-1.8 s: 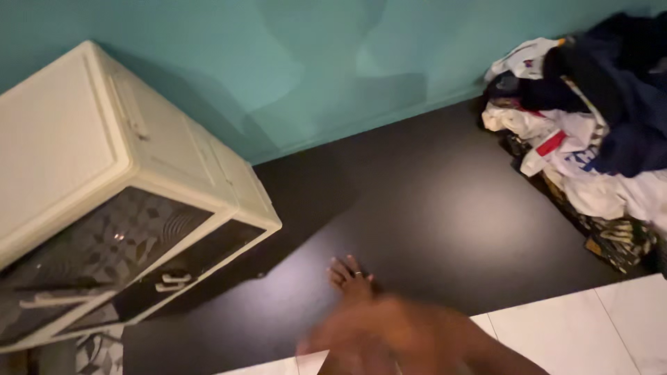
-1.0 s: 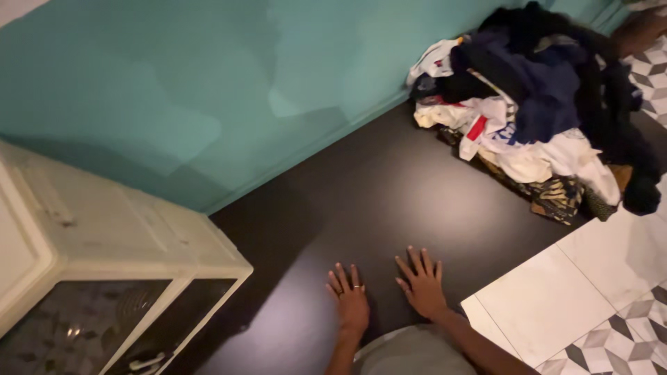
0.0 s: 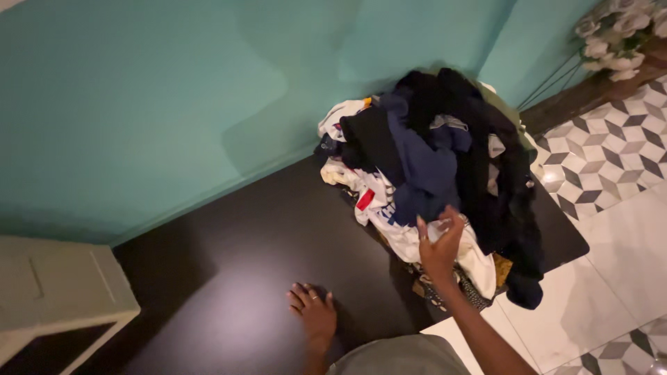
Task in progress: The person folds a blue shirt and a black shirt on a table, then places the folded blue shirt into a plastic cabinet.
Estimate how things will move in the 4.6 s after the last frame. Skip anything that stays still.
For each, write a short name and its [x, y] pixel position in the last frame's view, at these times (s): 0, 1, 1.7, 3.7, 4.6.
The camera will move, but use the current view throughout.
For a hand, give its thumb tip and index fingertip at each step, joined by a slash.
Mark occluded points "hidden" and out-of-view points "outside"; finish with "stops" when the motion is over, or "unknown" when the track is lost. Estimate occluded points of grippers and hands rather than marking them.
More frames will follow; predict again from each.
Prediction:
navy blue T-shirt: [425, 169] [406, 162] [355, 180] [158, 292] [248, 308]
left hand: [329, 293]/[304, 284] [411, 235]/[351, 208] [265, 224]/[243, 205] outside outside
right hand: [418, 221]/[448, 207] [426, 164]/[422, 171] [431, 104]/[419, 108] [290, 275]/[295, 267] outside/[310, 374]

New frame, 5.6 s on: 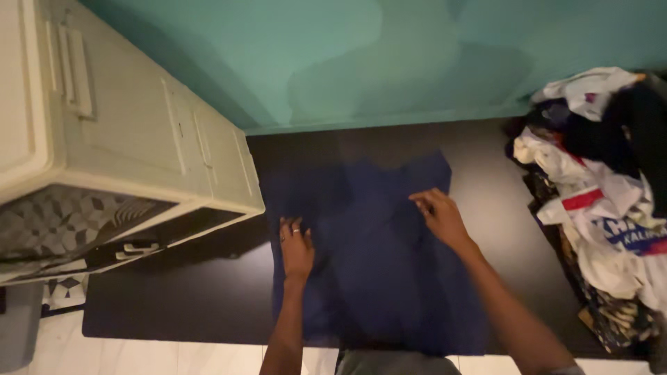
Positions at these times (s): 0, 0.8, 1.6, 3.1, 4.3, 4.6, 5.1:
navy blue T-shirt: [373, 255] [376, 232] [375, 245] [372, 242] [369, 256] [367, 247] [369, 249]
left hand: [307, 231]/[300, 219] [302, 192]/[304, 184] [302, 191]/[295, 188] [323, 254]/[314, 240] [299, 333]/[277, 320] [284, 325]/[266, 325] [280, 333]/[269, 336]
right hand: [420, 203]/[413, 196] [427, 178]/[427, 168] [424, 177]/[426, 167] [453, 239]/[473, 224] [440, 345]/[449, 326] [457, 303]/[486, 291] [470, 311]/[483, 310]

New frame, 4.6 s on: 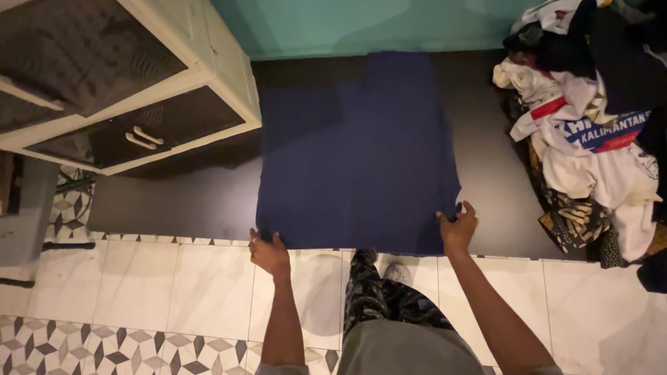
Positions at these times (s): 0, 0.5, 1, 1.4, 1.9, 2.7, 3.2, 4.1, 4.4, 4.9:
navy blue T-shirt: [356, 161] [359, 165] [360, 164] [363, 161] [383, 152] [378, 150] [378, 158] [379, 167] [379, 166] [378, 173]
left hand: [277, 234]/[260, 233] [273, 242]/[262, 244] [284, 231]/[268, 216] [328, 202]/[314, 188] [331, 134]/[314, 117] [330, 157]/[315, 143] [322, 194]/[309, 176] [298, 236]/[272, 243] [291, 236]/[277, 239] [277, 251]/[268, 243]
right hand: [438, 214]/[464, 202] [449, 222]/[461, 223] [447, 202]/[446, 194] [427, 173]/[431, 153] [427, 120]/[427, 103] [414, 156]/[418, 134] [416, 200]/[424, 176] [441, 251]/[498, 256] [443, 257]/[491, 260] [450, 287]/[462, 277]

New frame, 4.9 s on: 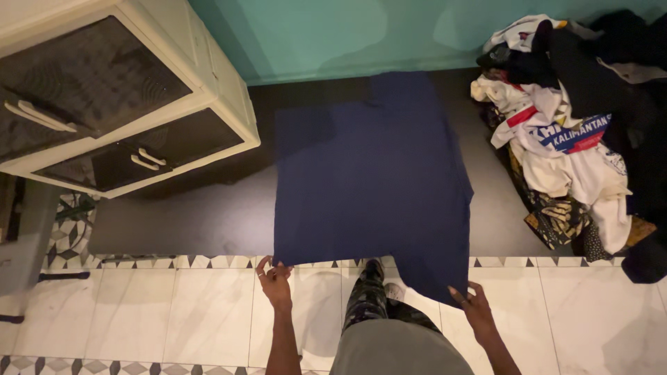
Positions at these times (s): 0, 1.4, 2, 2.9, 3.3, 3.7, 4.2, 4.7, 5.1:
navy blue T-shirt: [373, 182] [374, 148] [376, 150] [374, 159] [375, 173] [375, 177] [377, 181] [380, 178] [379, 174]
left hand: [281, 263]/[271, 257] [289, 193]/[280, 190] [294, 208]/[285, 212] [283, 222]/[277, 219] [282, 239]/[271, 228] [321, 226]/[307, 209] [324, 219]/[310, 204] [318, 208]/[304, 192] [318, 205]/[304, 189]
right hand: [450, 287]/[460, 277] [447, 181]/[463, 163] [463, 196]/[472, 192] [458, 202]/[472, 195] [463, 223]/[474, 214] [432, 203]/[434, 186] [420, 203]/[424, 186] [409, 193]/[410, 171] [414, 178]/[416, 160]

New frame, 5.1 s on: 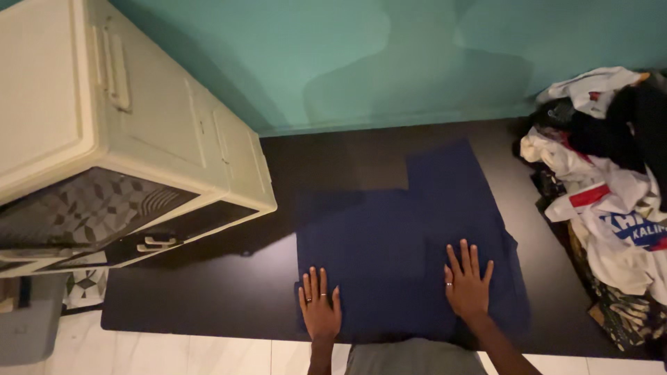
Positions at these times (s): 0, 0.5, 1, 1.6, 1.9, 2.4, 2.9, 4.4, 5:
navy blue T-shirt: [406, 258] [407, 260] [399, 260] [397, 259] [401, 260] [396, 257] [400, 265] [407, 257] [406, 287]
left hand: [336, 288]/[321, 269] [376, 258]/[369, 244] [431, 257]/[433, 244] [417, 301]/[425, 296] [420, 314]/[428, 308] [405, 300]/[396, 281] [362, 309]/[339, 290] [310, 220]/[311, 212] [307, 270]/[311, 263]
right hand: [447, 268]/[450, 246] [466, 252]/[468, 228] [470, 247]/[473, 241] [479, 320]/[472, 303] [485, 337]/[476, 317] [464, 312]/[463, 288] [471, 322]/[476, 293] [455, 184]/[458, 176] [483, 293]/[459, 272]

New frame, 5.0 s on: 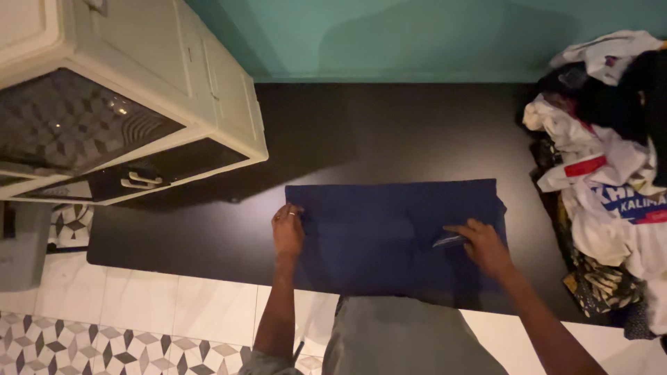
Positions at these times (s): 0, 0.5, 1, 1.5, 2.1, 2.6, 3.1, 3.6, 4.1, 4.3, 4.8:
left hand: [295, 216]/[300, 210] [295, 215]/[295, 211] [291, 223]/[291, 218] [296, 233]/[292, 223] [355, 273]/[340, 254] [431, 286]/[433, 257] [430, 253]/[435, 246] [429, 208]/[424, 205] [428, 204]/[422, 189] [444, 223]/[440, 199] [437, 223]/[426, 200]
right hand: [468, 247]/[448, 226] [450, 262]/[446, 245] [451, 270]/[439, 252] [453, 278]/[441, 254] [449, 279]/[441, 262] [453, 279]/[447, 267] [470, 277]/[465, 260] [460, 217]/[475, 207] [466, 212]/[474, 198] [449, 225]/[453, 199] [461, 221]/[472, 196]

